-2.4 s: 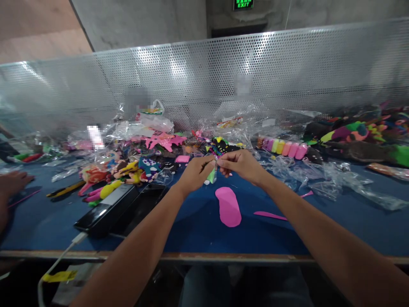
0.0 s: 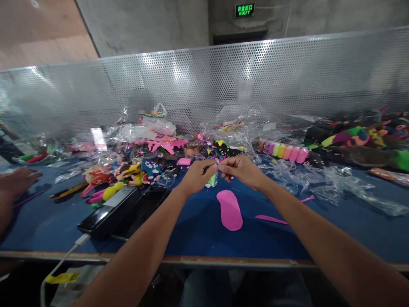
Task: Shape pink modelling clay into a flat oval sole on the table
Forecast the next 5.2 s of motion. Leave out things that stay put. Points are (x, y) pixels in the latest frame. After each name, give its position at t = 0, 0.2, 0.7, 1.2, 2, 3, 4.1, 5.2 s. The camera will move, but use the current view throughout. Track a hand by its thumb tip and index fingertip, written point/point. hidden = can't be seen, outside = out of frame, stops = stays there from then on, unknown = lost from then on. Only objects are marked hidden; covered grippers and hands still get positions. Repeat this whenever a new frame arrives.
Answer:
light green modelling clay: (212, 181) (212, 181) (212, 180) (213, 179) (212, 178) (212, 179) (218, 180) (222, 176)
clear plastic clay wrapper: (214, 176) (214, 176) (214, 175) (214, 173) (213, 173) (213, 173) (218, 176) (222, 172)
left hand: (216, 166)/(212, 175) (216, 167)/(211, 176) (216, 164)/(210, 174) (216, 163)/(214, 168) (214, 162)/(212, 171) (214, 162)/(210, 172) (222, 164)/(218, 170) (216, 188)/(217, 181)
right hand: (217, 168)/(216, 172) (216, 170)/(217, 173) (216, 172)/(218, 173) (218, 180)/(218, 182) (217, 167)/(220, 173) (216, 170)/(218, 173) (221, 170)/(224, 174) (225, 169)/(227, 173)

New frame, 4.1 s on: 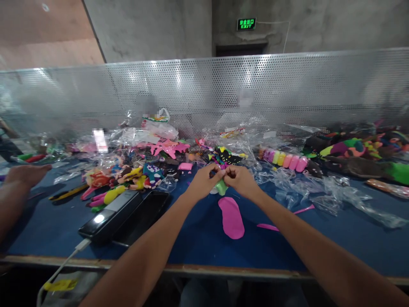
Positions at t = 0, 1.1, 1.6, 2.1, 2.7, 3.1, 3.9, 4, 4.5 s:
light green modelling clay: (221, 187) (225, 182) (222, 186) (221, 189) (221, 190) (221, 189) (220, 190) (220, 190) (224, 176)
clear plastic clay wrapper: (221, 182) (225, 178) (222, 181) (220, 184) (220, 185) (220, 185) (220, 185) (220, 185) (224, 174)
left hand: (225, 171)/(221, 177) (218, 194)/(219, 187) (215, 171)/(212, 175) (218, 175)/(214, 181) (216, 179)/(215, 181) (216, 180)/(212, 185) (219, 176)/(216, 183) (219, 177)/(216, 184) (222, 173)/(224, 171)

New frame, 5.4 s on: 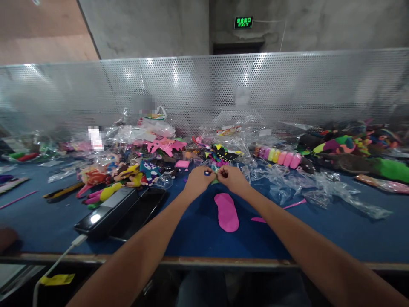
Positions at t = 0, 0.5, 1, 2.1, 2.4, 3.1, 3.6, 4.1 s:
left hand: (213, 175)/(214, 176) (215, 174)/(216, 177) (217, 175)/(217, 179) (222, 172)/(217, 177) (224, 174)/(217, 174) (224, 177)/(217, 175) (220, 176)/(216, 180) (217, 172)/(213, 176)
right hand: (220, 176)/(219, 178) (218, 172)/(222, 178) (219, 173)/(222, 179) (219, 168)/(223, 176) (218, 170)/(221, 176) (218, 171)/(221, 179) (220, 173)/(223, 179) (223, 171)/(227, 176)

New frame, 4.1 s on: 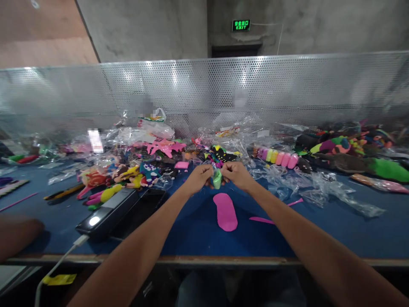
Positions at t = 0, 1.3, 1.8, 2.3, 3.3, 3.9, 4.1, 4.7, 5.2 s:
light green modelling clay: (217, 179) (221, 185) (219, 186) (220, 180) (214, 182) (215, 179) (216, 180) (222, 190) (219, 192)
clear plastic clay wrapper: (217, 176) (221, 182) (219, 181) (220, 175) (214, 178) (215, 176) (216, 177) (222, 187) (219, 186)
left hand: (216, 173)/(211, 177) (227, 174)/(215, 180) (221, 168)/(215, 174) unknown
right hand: (221, 172)/(226, 177) (217, 174)/(227, 179) (221, 168)/(232, 177) (223, 161)/(233, 171) (213, 170)/(222, 182) (216, 169)/(222, 178) (218, 168)/(221, 176) (216, 175)/(225, 183) (218, 170)/(223, 178)

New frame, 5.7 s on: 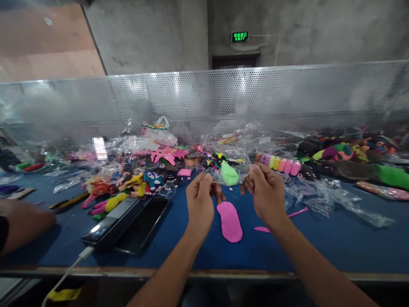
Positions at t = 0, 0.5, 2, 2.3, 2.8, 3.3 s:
light green modelling clay: (229, 175) (225, 193) (206, 180) (213, 185) (219, 180) (214, 179)
clear plastic clay wrapper: (228, 177) (223, 194) (207, 180) (212, 185) (216, 181) (202, 179)
left hand: (212, 175)/(212, 188) (206, 173)/(212, 175) (202, 166)/(204, 173) (209, 168)/(211, 174) (216, 189)/(218, 176) (198, 185)/(202, 177)
right hand: (248, 168)/(252, 184) (236, 174)/(242, 191) (215, 181)/(213, 179) (216, 188)/(211, 180) (222, 184)/(222, 178) (217, 184)/(218, 178)

